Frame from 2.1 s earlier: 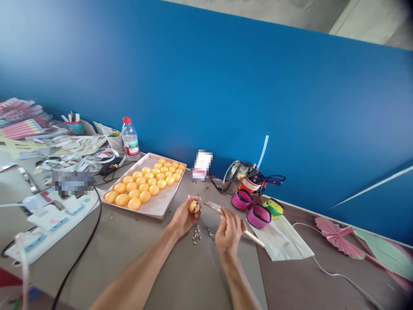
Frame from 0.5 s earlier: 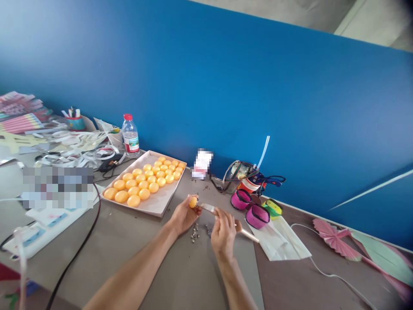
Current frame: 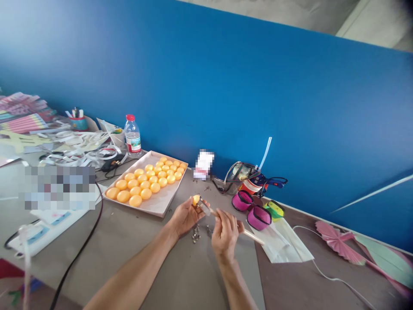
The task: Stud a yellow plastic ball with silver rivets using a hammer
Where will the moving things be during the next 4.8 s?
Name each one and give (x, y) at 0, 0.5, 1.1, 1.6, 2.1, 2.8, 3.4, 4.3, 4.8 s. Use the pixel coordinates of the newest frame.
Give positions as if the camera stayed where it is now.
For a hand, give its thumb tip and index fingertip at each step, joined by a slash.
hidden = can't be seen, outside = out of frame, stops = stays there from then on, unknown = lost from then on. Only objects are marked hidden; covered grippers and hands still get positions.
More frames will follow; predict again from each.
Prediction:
wooden-handled hammer: (231, 222) (231, 224) (235, 226) (236, 226) (240, 226) (244, 236) stops
right hand: (218, 218)/(215, 210) (220, 217)/(217, 210) (220, 217)/(218, 210) (220, 216)/(218, 210) (226, 216)/(225, 210) (224, 216)/(221, 211) (201, 225)/(196, 229) (207, 218)/(204, 221) (205, 219)/(203, 222)

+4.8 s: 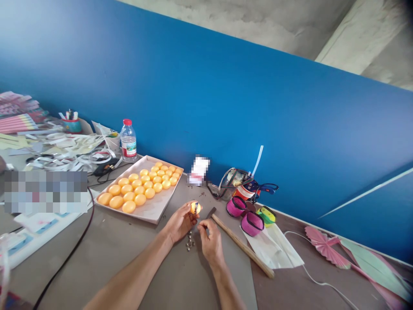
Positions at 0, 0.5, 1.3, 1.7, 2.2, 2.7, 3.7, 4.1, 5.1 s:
yellow plastic ball: (196, 208) (194, 208) (201, 214) (201, 215) (202, 215) (202, 215) (196, 208) stops
left hand: (192, 205)/(195, 203) (192, 205)/(195, 201) (200, 212)/(204, 209) (201, 213)/(203, 209) (201, 214)/(204, 210) (202, 215)/(204, 211) (194, 205)/(199, 205) stops
right hand: (201, 226)/(198, 228) (201, 228)/(197, 228) (207, 221)/(205, 222) (206, 222)/(204, 223) (207, 222)/(204, 223) (207, 223)/(206, 222) (206, 228)/(205, 225) (206, 229)/(203, 233) (204, 233)/(200, 233)

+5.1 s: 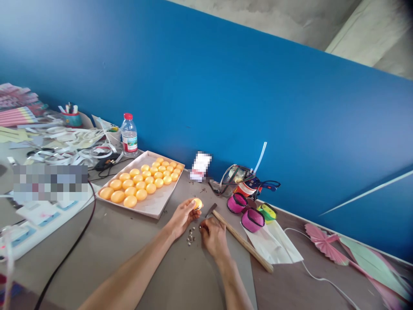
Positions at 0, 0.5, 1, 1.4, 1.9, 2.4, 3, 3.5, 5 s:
yellow plastic ball: (197, 204) (197, 205) (202, 210) (203, 210) (203, 211) (203, 212) (198, 204) (197, 204) (201, 209)
left hand: (195, 201)/(199, 201) (197, 203)/(199, 200) (201, 210)/(203, 203) (202, 211)/(205, 205) (203, 211)/(205, 205) (203, 213)/(205, 207) (198, 204)/(200, 200) (195, 202)/(198, 201) (201, 209)/(204, 203)
right hand: (204, 228)/(200, 228) (210, 218)/(208, 219) (209, 216)/(208, 215) (207, 217)/(206, 218) (208, 216)/(207, 219) (208, 217)/(207, 220) (215, 216)/(212, 215) (211, 220)/(208, 226) (210, 217)/(211, 215)

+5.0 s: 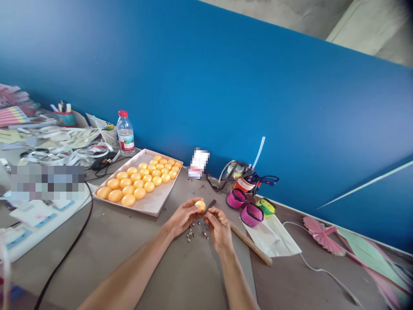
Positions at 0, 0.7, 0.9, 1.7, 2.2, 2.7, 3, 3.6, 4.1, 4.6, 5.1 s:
left hand: (200, 206)/(203, 200) (203, 210)/(205, 202) (204, 211)/(205, 202) (204, 214)/(207, 204) (196, 201)/(200, 197) (196, 201)/(199, 197) (197, 201)/(199, 196) (200, 207)/(202, 199) (203, 209)/(205, 202) stops
right hand: (209, 214)/(210, 211) (208, 214)/(206, 217) (208, 213)/(207, 216) (207, 214)/(209, 216) (206, 221)/(204, 216) (202, 222)/(198, 224) (208, 215)/(205, 215) (209, 213)/(209, 212) (208, 214)/(207, 217) stops

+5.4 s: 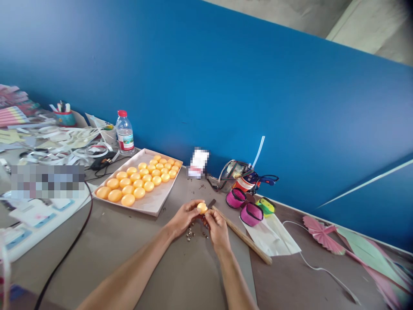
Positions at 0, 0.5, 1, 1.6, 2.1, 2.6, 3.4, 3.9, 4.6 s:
yellow plastic ball: (201, 208) (203, 209) (203, 209) (199, 202) (196, 199) (194, 198) (197, 202) (201, 207) (202, 208)
left hand: (203, 209)/(205, 203) (203, 212)/(205, 204) (205, 212)/(206, 204) (197, 201)/(200, 197) (194, 198)/(196, 197) (192, 197)/(196, 198) (196, 202)/(198, 195) (202, 208)/(204, 201) (203, 211)/(206, 203)
right hand: (207, 213)/(204, 217) (208, 214)/(206, 216) (208, 212)/(208, 217) (208, 222)/(206, 220) (212, 221)/(209, 220) (210, 223)/(207, 227) (211, 213)/(208, 211) (209, 214)/(208, 215) (208, 214)/(206, 215)

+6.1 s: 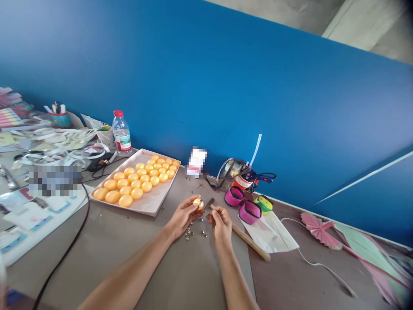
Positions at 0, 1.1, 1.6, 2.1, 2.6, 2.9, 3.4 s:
yellow plastic ball: (197, 203) (188, 201) (190, 202) (191, 200) stops
wooden-handled hammer: (237, 231) (237, 230) (224, 220) stops
left hand: (199, 204)/(200, 197) (183, 192)/(194, 199) (184, 192)/(193, 199) (191, 200)/(192, 193) (194, 202)/(193, 191) (192, 201)/(193, 190) (190, 199)/(194, 193)
right hand: (214, 210)/(214, 210) (223, 214)/(221, 208) (215, 215)/(211, 207) stops

